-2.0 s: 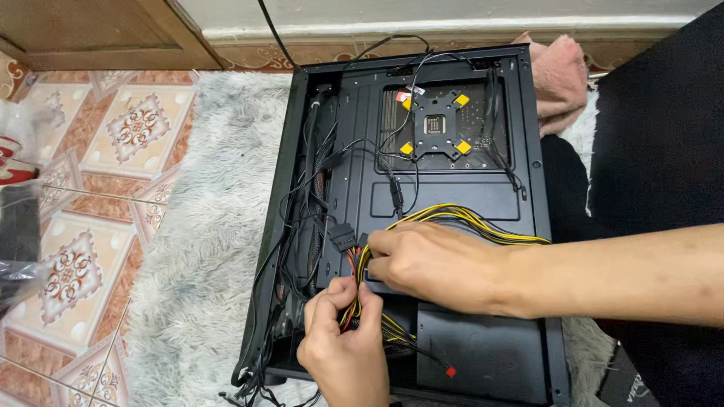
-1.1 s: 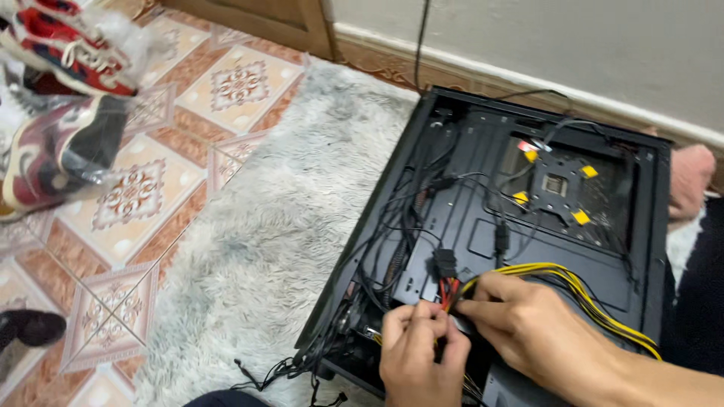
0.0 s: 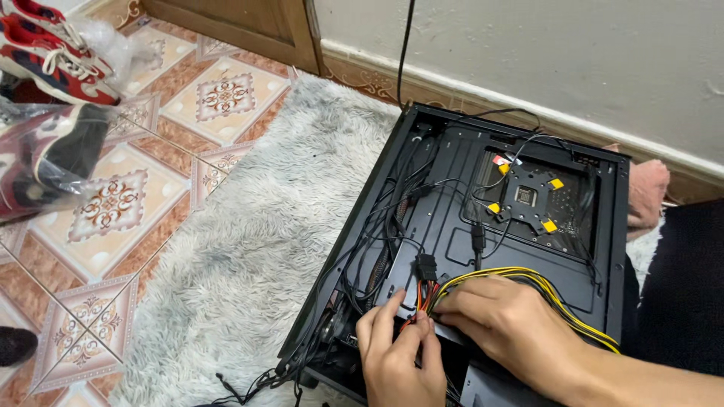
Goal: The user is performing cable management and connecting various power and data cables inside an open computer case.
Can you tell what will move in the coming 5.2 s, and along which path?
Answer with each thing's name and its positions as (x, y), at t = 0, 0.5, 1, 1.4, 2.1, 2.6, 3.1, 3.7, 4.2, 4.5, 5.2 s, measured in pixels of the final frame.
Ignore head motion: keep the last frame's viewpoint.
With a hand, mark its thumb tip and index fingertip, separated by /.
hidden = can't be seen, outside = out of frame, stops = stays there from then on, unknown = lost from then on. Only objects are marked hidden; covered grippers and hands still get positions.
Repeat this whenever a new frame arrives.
yellow, red and black power cable bundle: (431, 296) (432, 296) (433, 296) (426, 303) (427, 302) (435, 296) (436, 293) (438, 296) (436, 297) (432, 300) (426, 344)
left hand: (424, 316)/(427, 319) (422, 333)/(434, 319) (432, 316)/(417, 303) (437, 326)/(397, 285) (431, 323)/(420, 291) (436, 322)/(436, 305) (435, 317)/(429, 303) (438, 323)/(431, 300) (438, 326)/(438, 301) (429, 317)/(420, 276) (431, 319)/(418, 302)
right hand: (444, 318)/(439, 312) (446, 324)/(420, 314) (434, 317)/(417, 295) (435, 317)/(435, 315) (437, 312)/(424, 291) (445, 315)/(448, 313) (451, 316)/(454, 318) (447, 320)/(480, 326) (445, 323)/(441, 315) stops

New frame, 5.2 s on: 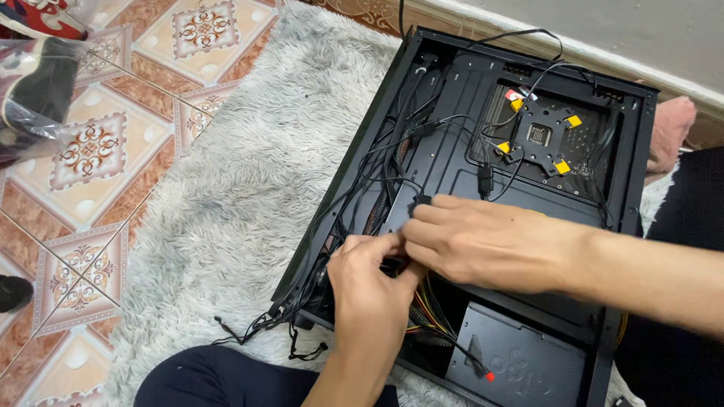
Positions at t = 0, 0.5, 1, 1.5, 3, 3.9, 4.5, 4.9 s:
yellow, red and black power cable bundle: (421, 283) (420, 284) (422, 279) (424, 279) (423, 247) (426, 242) stops
left hand: (426, 259)/(413, 242) (428, 254)/(423, 245) (435, 252)/(416, 234) (440, 251)/(423, 238) (397, 305)/(404, 292) (349, 254)/(354, 255) (354, 279)/(348, 274) (380, 266)/(370, 265)
right hand: (427, 252)/(435, 256) (438, 252)/(443, 252) (439, 251)/(429, 249) (434, 255)/(432, 252) (449, 241)/(426, 240) (429, 312)/(406, 290) (462, 330)/(439, 314) (456, 336)/(434, 320)

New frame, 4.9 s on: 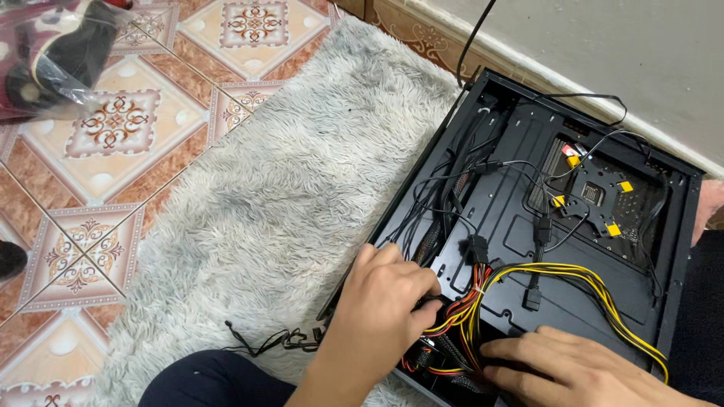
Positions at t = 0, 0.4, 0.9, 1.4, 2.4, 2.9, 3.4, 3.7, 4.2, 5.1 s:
long thin black cable: (430, 187) (427, 195) (420, 197) (427, 190) (423, 192) (422, 205) (421, 200) (422, 218) (419, 187) (449, 169)
bunch of black case wires: (419, 220) (417, 225) (424, 223) (424, 223) (424, 223) (424, 223) (424, 223) (424, 223) (424, 223) (442, 206)
left hand: (439, 303)/(429, 300) (391, 262)/(380, 251) (380, 267)/(394, 244) (380, 268)/(393, 243) (378, 257)/(376, 233) (402, 291)/(419, 279) (368, 256)/(379, 244) (384, 236)/(394, 232) (385, 206)/(393, 204) (461, 215)/(435, 205)
right hand: (512, 389)/(485, 368) (508, 396)/(475, 369) (485, 227)/(480, 222) (511, 194)/(507, 182) (498, 161)/(481, 151) (464, 182)/(464, 174) (456, 180)/(466, 196) (450, 191)/(453, 192) (483, 155)/(477, 148) (486, 153)/(505, 167)

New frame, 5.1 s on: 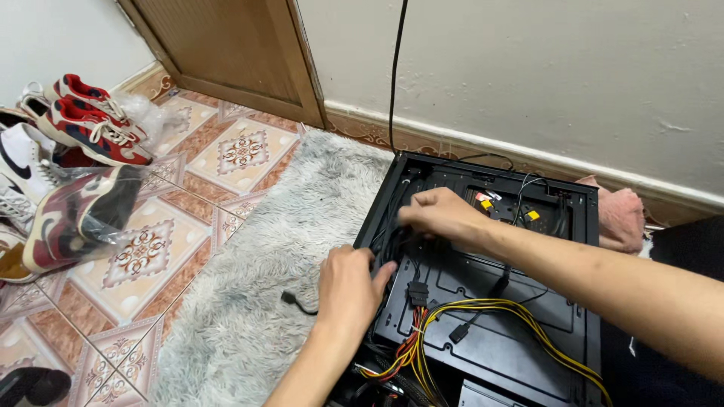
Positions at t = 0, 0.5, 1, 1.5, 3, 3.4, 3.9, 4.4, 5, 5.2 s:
long thin black cable: (396, 232) (400, 227) (407, 234) (423, 224) (480, 235) (481, 237) (469, 233) (473, 244) (484, 240) (483, 242)
left hand: (389, 270)/(372, 267) (385, 262)/(365, 262) (375, 259)/(361, 262) (365, 243)/(349, 215) (377, 232)/(400, 226) (394, 233)/(406, 224) (398, 224)/(400, 222) (394, 218)/(401, 215) (366, 332)/(364, 310) (360, 320)/(366, 311)
right hand: (393, 220)/(412, 226) (413, 210)/(413, 222) (431, 209)/(436, 220) (475, 198)/(476, 226) (605, 275)/(573, 272) (592, 271)/(562, 273) (568, 275)/(542, 274) (558, 281)/(530, 282) (575, 282)/(546, 276) (576, 286)/(547, 279)

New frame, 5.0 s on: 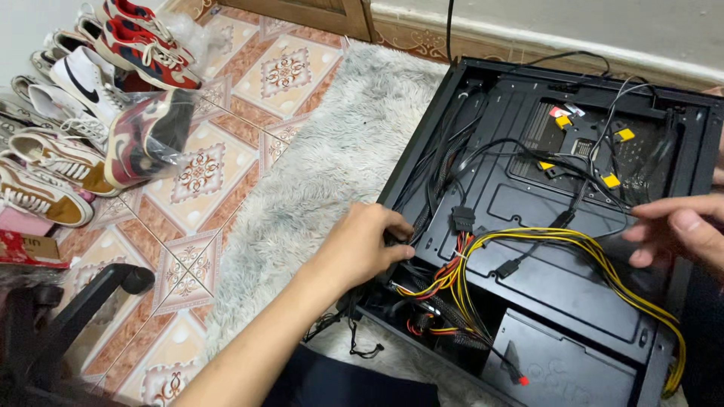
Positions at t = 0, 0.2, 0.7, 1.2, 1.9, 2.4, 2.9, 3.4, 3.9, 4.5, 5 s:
long thin black cable: (560, 164) (559, 166) (560, 165) (558, 163) (586, 155) (572, 155) (554, 160) (558, 160) (560, 167) (553, 154) (569, 162)
bunch of black case wires: (428, 187) (428, 190) (433, 185) (432, 182) (419, 177) (408, 184) (418, 179) (431, 168) (450, 167) (442, 168) (447, 162)
left hand: (412, 253)/(411, 232) (406, 242)/(413, 234) (414, 234)/(418, 225) (425, 222)/(426, 212) (412, 239)/(418, 186) (389, 234)/(384, 194) (393, 243)/(384, 174) (416, 162)/(422, 152) (477, 116)/(468, 110) (465, 122)/(465, 120) (467, 122)/(454, 110)
right hand: (679, 216)/(637, 209) (681, 220)/(639, 212) (677, 223)/(633, 214) (679, 220)/(634, 212) (705, 209)/(668, 207) (681, 217)/(645, 208) (656, 221)/(616, 212) (649, 229)/(611, 219) (666, 222)/(634, 219) (638, 218)/(598, 213) (647, 222)/(603, 215)

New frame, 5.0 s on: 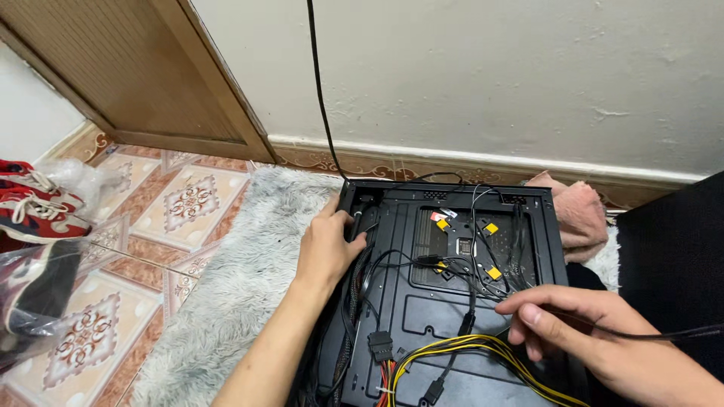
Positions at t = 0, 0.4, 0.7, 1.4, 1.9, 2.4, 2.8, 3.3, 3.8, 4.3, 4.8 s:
long thin black cable: (452, 268) (450, 265) (451, 262) (446, 260) (443, 260) (456, 269) (452, 264) (437, 256) (427, 262) (423, 263) (415, 256)
bunch of black case wires: (356, 277) (357, 276) (352, 290) (355, 285) (355, 283) (359, 289) (347, 288) (350, 299) (347, 307) (341, 309) (349, 298)
left hand: (365, 237)/(351, 227) (368, 227)/(362, 229) (362, 271)/(349, 244) (370, 257)/(358, 248) (367, 275)/(366, 261) (404, 258)/(397, 256) (370, 241)/(373, 231) (357, 292)/(350, 280) (356, 301)/(354, 292) (347, 324)/(334, 291) (360, 324)/(345, 310)
right hand: (527, 314)/(494, 312) (534, 317)/(501, 311) (535, 312)/(506, 308) (538, 314)/(508, 308) (535, 313)/(503, 309) (535, 311)/(505, 312) (544, 309)/(516, 303) (551, 292)/(514, 261) (528, 313)/(491, 279) (513, 322)/(480, 285) (516, 317)/(483, 282)

